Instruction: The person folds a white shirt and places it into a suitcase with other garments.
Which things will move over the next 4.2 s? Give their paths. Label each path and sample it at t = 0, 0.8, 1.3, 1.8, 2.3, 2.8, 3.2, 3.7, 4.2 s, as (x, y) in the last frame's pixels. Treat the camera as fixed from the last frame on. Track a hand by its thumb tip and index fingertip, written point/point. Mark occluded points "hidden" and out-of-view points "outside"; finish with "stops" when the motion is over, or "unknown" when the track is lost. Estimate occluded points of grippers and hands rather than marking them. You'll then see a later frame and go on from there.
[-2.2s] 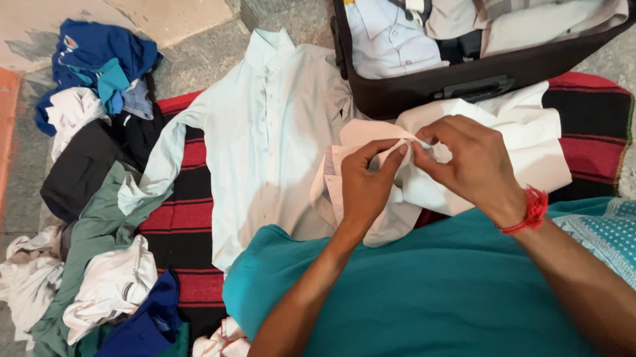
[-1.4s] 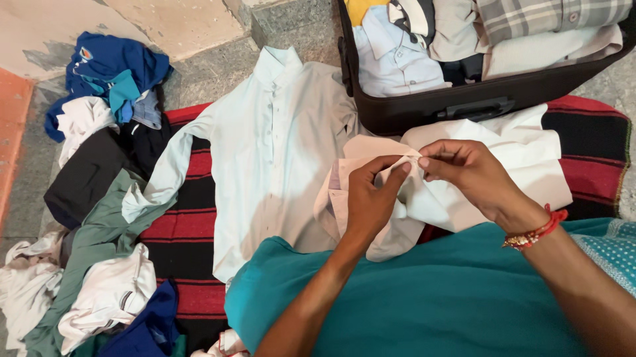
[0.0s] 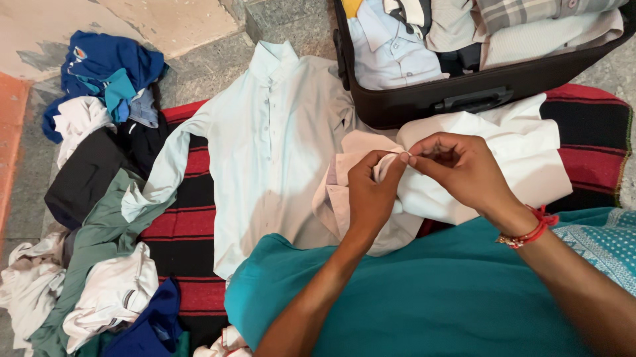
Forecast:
left hand: (406, 156)/(405, 163) (395, 162)/(403, 163) (393, 162)/(404, 154) (414, 170)/(410, 164) (411, 168)/(410, 164) (412, 165)/(414, 162) (412, 159)/(413, 162) (411, 156)/(408, 170) (425, 183)/(411, 184)
right hand: (411, 160)/(409, 157) (426, 164)/(421, 150) (427, 164)/(427, 157) (422, 165)/(422, 157) (423, 161)/(423, 156) (420, 162)/(419, 159) (418, 160)/(417, 157) (417, 167)/(418, 161) (427, 153)/(428, 146)

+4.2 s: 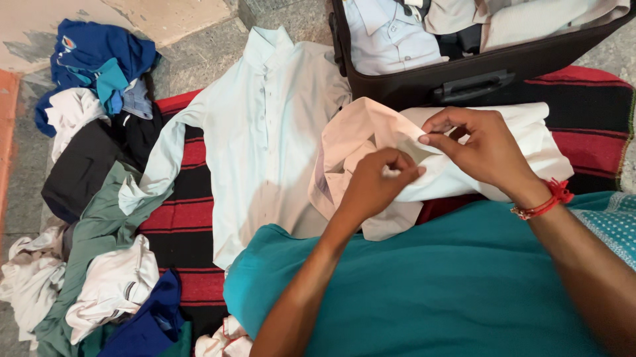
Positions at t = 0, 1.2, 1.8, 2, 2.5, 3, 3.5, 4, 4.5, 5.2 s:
cream-white button-up shirt: (429, 177) (418, 172) (418, 171) (417, 171) (417, 174) (414, 173) (412, 172) (408, 174) (410, 171) (411, 169)
left hand: (421, 171)/(407, 173) (415, 156)/(416, 157) (409, 152)/(412, 155) (409, 152)/(412, 157) (415, 153)/(416, 158) (409, 148)/(412, 158) (405, 148)/(408, 156) (399, 146)/(405, 151) (400, 143)/(406, 149) (411, 146)/(409, 157)
right hand: (422, 141)/(423, 133) (423, 155)/(423, 145) (427, 147)/(422, 139) (425, 147)/(423, 139) (423, 150)/(419, 143) (419, 151)/(416, 145) (418, 155)/(418, 146) (419, 159)/(416, 150) (421, 150)/(419, 144) (425, 142)/(423, 137)

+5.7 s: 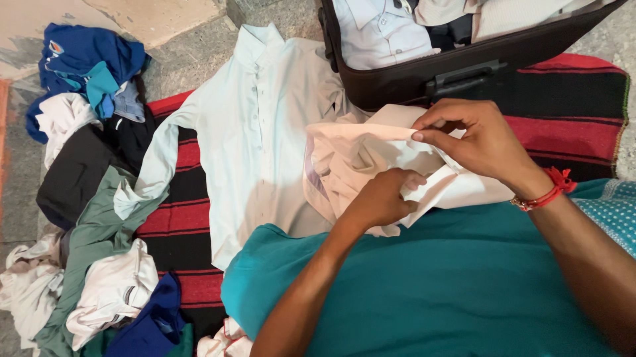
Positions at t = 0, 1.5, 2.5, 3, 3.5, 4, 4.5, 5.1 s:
cream-white button-up shirt: (397, 159) (397, 172) (396, 173) (396, 174) (395, 172) (399, 172) (398, 168) (399, 165)
left hand: (418, 207)/(423, 181) (398, 155)/(404, 151) (410, 152)/(385, 133) (406, 155)/(392, 127) (403, 147)/(389, 129) (406, 148)/(390, 129) (399, 145)/(387, 130) (396, 145)/(387, 133)
right hand: (418, 136)/(415, 129) (407, 148)/(401, 139) (412, 155)/(411, 151) (416, 150)/(416, 144) (410, 149)/(411, 136) (409, 148)/(413, 133) (410, 138)/(412, 130) (407, 140)/(405, 142)

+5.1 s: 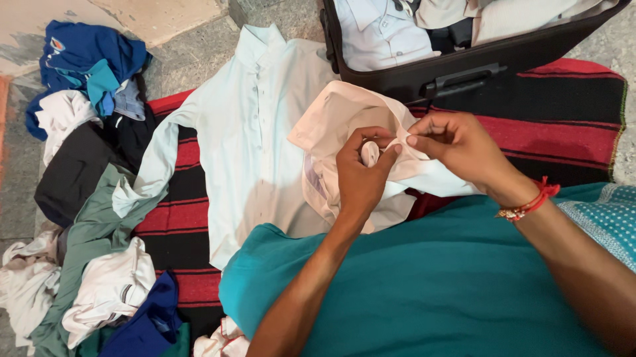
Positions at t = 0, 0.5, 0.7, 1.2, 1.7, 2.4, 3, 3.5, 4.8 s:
left hand: (398, 146)/(389, 135) (399, 144)/(385, 131) (396, 143)/(381, 134) (398, 141)/(381, 136) (403, 147)/(395, 139) (396, 150)/(398, 144) (363, 140)/(319, 118) (385, 137)/(400, 139) (307, 134)/(305, 128)
right hand: (410, 141)/(407, 143) (407, 143)/(403, 140) (405, 145)/(401, 142) (410, 139)/(406, 136) (421, 128)/(417, 123) (444, 108)/(435, 102) (530, 87)/(522, 79) (417, 159)/(411, 130) (440, 154)/(426, 143)

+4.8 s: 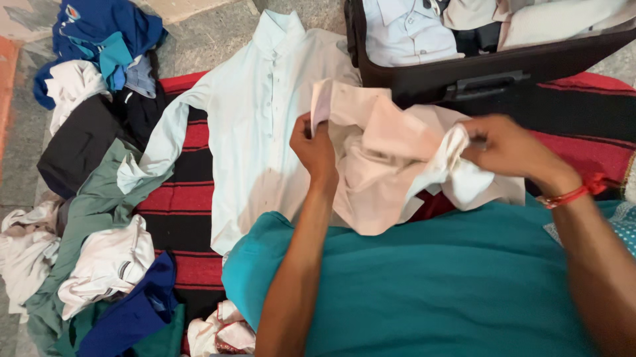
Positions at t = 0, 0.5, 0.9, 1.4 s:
cream-white button-up shirt: (407, 159) (420, 174) (427, 161) (423, 165)
left hand: (324, 123)/(323, 117) (393, 141)/(393, 123) (343, 134)/(335, 133) (324, 102)/(327, 103)
right hand: (459, 155)/(445, 142) (428, 145)/(429, 111) (504, 91)/(502, 82) (470, 113)/(471, 83)

